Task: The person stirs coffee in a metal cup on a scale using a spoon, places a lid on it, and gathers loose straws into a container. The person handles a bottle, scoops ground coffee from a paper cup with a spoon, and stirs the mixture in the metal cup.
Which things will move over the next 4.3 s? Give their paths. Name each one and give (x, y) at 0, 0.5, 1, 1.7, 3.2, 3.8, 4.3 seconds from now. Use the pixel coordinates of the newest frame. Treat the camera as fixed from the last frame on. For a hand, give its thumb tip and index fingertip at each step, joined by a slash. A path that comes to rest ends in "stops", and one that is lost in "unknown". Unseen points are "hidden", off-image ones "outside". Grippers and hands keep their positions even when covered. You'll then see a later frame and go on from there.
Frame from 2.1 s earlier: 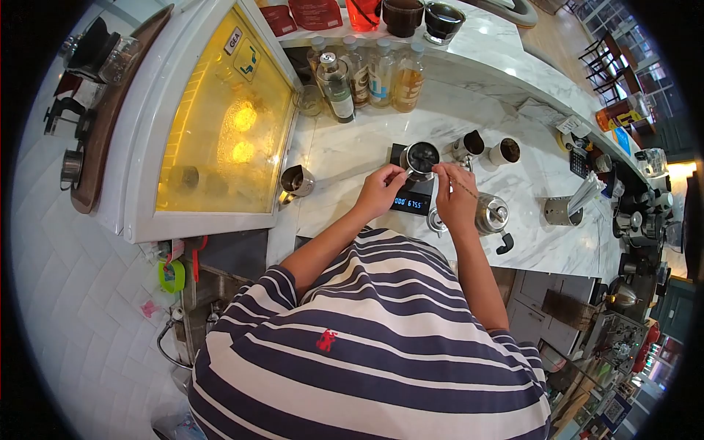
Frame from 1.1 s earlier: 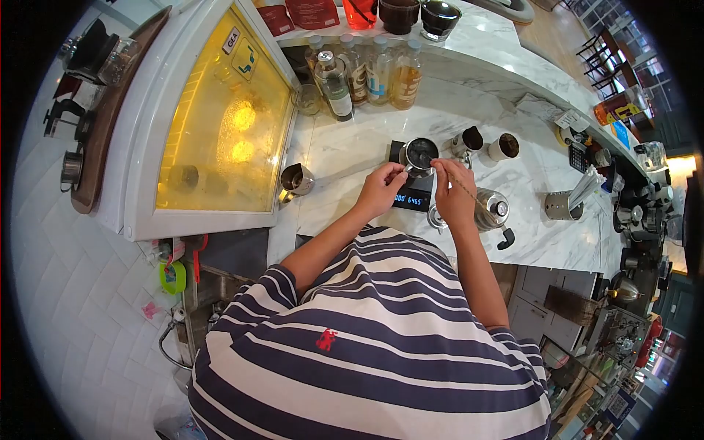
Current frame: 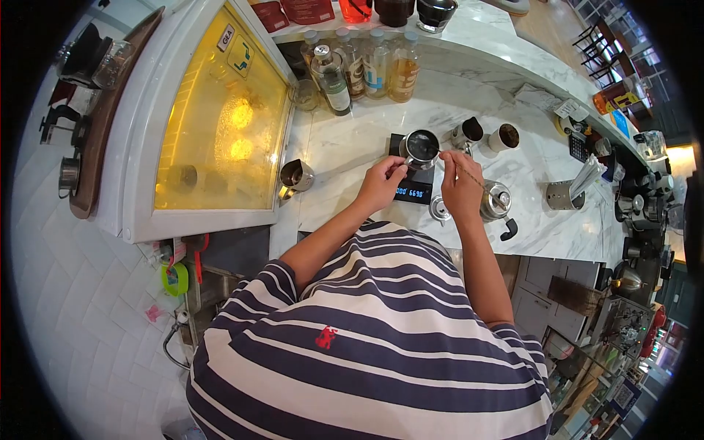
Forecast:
long metal bar spoon: (464, 172) (462, 169) (458, 168) (501, 154) (496, 114) stops
left hand: (405, 168)/(406, 165) (404, 167)/(406, 164) (407, 170)/(406, 162) (405, 180)/(390, 165) (436, 193)/(432, 185) (433, 195)/(430, 188) (406, 217)/(401, 211)
right hand: (447, 156)/(443, 155) (443, 157)/(442, 154) (439, 156)/(438, 154) (485, 143)/(471, 146) (486, 116)/(485, 119) (496, 120)/(500, 118) (496, 213)/(492, 204)

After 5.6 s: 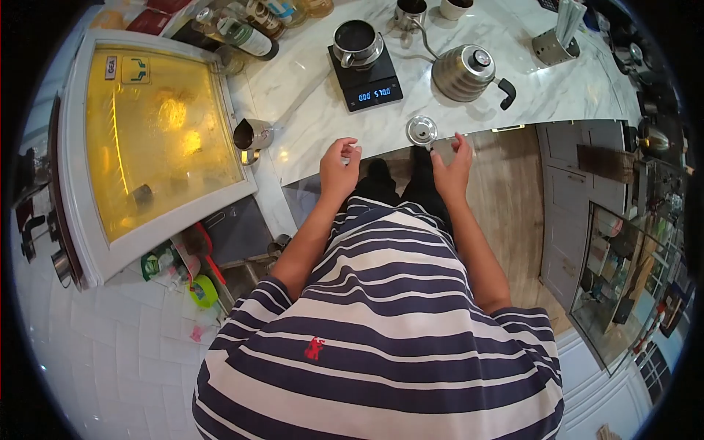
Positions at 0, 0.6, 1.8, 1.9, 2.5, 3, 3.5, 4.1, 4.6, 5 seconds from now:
round metal lid: (421, 130) (422, 131) (357, 37) stops
left hand: (360, 149)/(355, 142) (351, 131)/(344, 119) (348, 149)/(337, 136) (348, 149)/(336, 136) (348, 143)/(336, 131) (349, 143)/(337, 131) (393, 148)/(382, 133) (567, 158)/(570, 149) (608, 120)/(609, 114) (616, 98)/(615, 90)
right hand: (435, 152)/(455, 135) (430, 148)/(424, 152) (372, 51)/(370, 60) (371, 50)/(370, 59) (370, 48)/(369, 59) (408, 83)/(404, 93) (507, 132)/(500, 134) (611, 176)/(605, 175) (632, 134)/(627, 135) (624, 100)/(624, 100)

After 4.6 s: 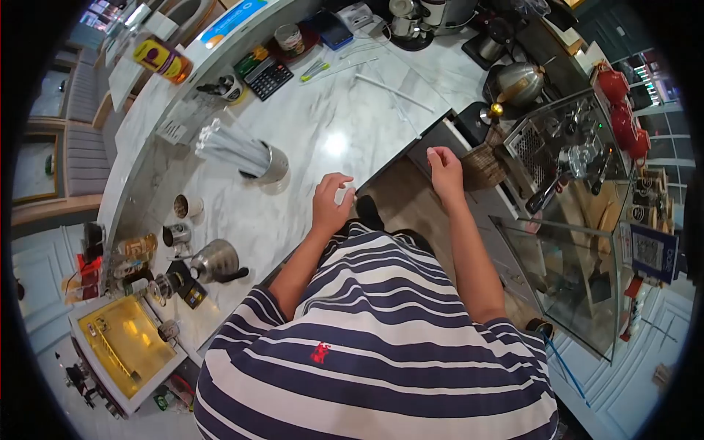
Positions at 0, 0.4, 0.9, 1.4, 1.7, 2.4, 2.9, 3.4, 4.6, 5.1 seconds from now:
white wrapped straw: (394, 92) (389, 88) (378, 90) (412, 49) (405, 46) (385, 38) (285, 82) (249, 129) hidden hidden
white wrapped straw: (401, 114) (401, 114) (401, 114) (375, 89) (361, 100) (340, 76) (208, 157) (213, 160) (237, 155) (239, 156)
left hand: (351, 191)/(349, 180) (363, 136)/(358, 126) (366, 123)/(356, 115) (386, 94)/(374, 98) (369, 106)/(361, 108) (343, 97)/(336, 95) (226, 163)/(220, 166) (227, 169)/(221, 171) (239, 164)/(229, 161) (238, 163)/(228, 162)
right hand: (430, 147)/(428, 152) (411, 100)/(417, 96) (398, 96)/(401, 93) (418, 55)/(417, 58) (411, 50)/(411, 53) (385, 48)/(385, 50) (280, 100)/(282, 98) (270, 145)/(270, 139) (230, 146)/(231, 130) (232, 152)/(228, 130)

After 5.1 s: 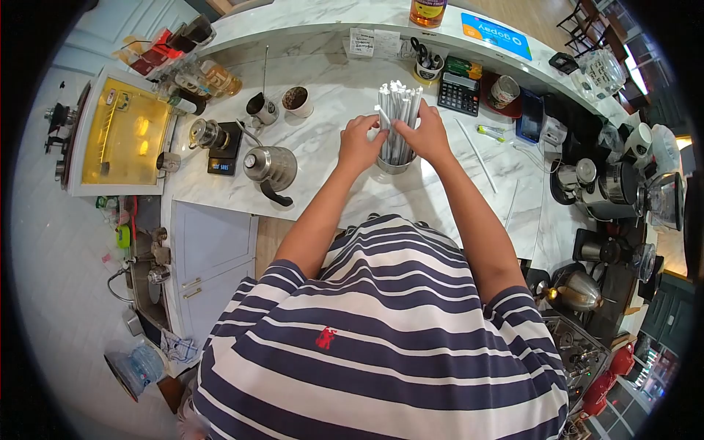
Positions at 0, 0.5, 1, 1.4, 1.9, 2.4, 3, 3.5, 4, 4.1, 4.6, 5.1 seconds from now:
white wrapped straw: (477, 155) (477, 155) (477, 155) (477, 155) (477, 155) (477, 155) (477, 155) (458, 155) (451, 183) (454, 180) (360, 127) (384, 130)
white wrapped straw: (512, 205) (512, 205) (512, 205) (512, 205) (512, 205) (512, 205) (509, 203) (532, 186) (530, 192) (523, 191) (489, 178) (477, 130)
left hand: (385, 133)/(378, 123) (380, 141)/(375, 129) (391, 129)/(384, 116) (387, 130)/(380, 122) (384, 137)/(374, 125) (375, 154)/(359, 130) (462, 193)/(467, 180) (489, 184)/(494, 183) (491, 203)/(496, 199) (493, 197)/(498, 193) (357, 117)/(362, 106) (377, 123)/(372, 117)
right hand: (395, 124)/(408, 104) (392, 126)/(406, 102) (406, 119)/(413, 105) (404, 121)/(412, 106) (400, 114)/(408, 100) (446, 145)/(461, 128) (509, 209)/(513, 210) (531, 189)/(531, 190) (530, 186)/(529, 187) (522, 186)/(521, 188) (491, 171)/(491, 171) (479, 132)/(481, 127)

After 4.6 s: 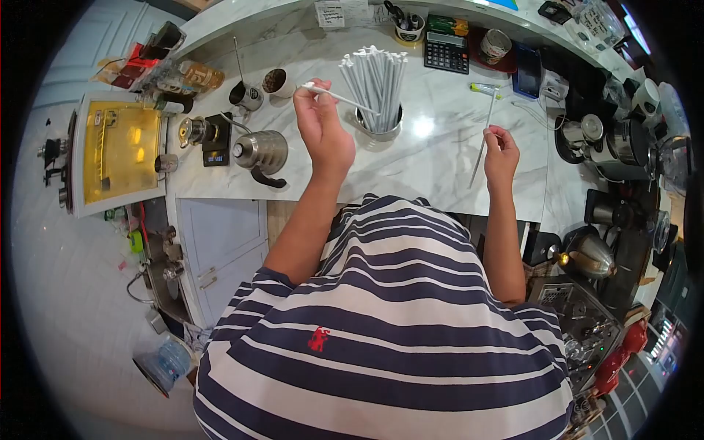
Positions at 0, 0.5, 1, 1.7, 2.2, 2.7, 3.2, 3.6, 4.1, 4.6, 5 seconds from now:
white wrapped straw: (341, 99) (361, 97) hidden hidden hidden hidden hidden hidden hidden hidden hidden
white wrapped straw: (484, 139) (439, 84) (381, 98) hidden hidden hidden hidden hidden hidden hidden hidden
perforated metal straw holder: (380, 122) (380, 122) (380, 122) (380, 122) (392, 142) (532, 128) (599, 104) (610, 110) (622, 108) (621, 103) (621, 100)
bunch of white wrapped straws: (375, 84) (375, 84) (375, 84) (375, 84) (390, 100) (568, 99) (642, 89) (650, 97) (658, 100) (659, 96) (660, 93)
left hand: (320, 94)/(324, 81) (355, 94)/(350, 88) (339, 116)/(326, 101) (358, 116)/(349, 99) (364, 147)/(358, 131) (430, 154)/(428, 137) (487, 123)/(485, 105) (568, 54)/(569, 33) (609, 28)/(604, 15) (604, 19)/(596, 12) (602, 18)/(594, 10)
right hand: (486, 131)/(486, 130) (461, 89)/(464, 85) (399, 109)/(403, 106) (393, 132)/(400, 120) (393, 158)/(408, 146) (530, 149)/(548, 147) (611, 125)/(624, 127) (620, 129)/(630, 131) (629, 128)/(639, 131) stops

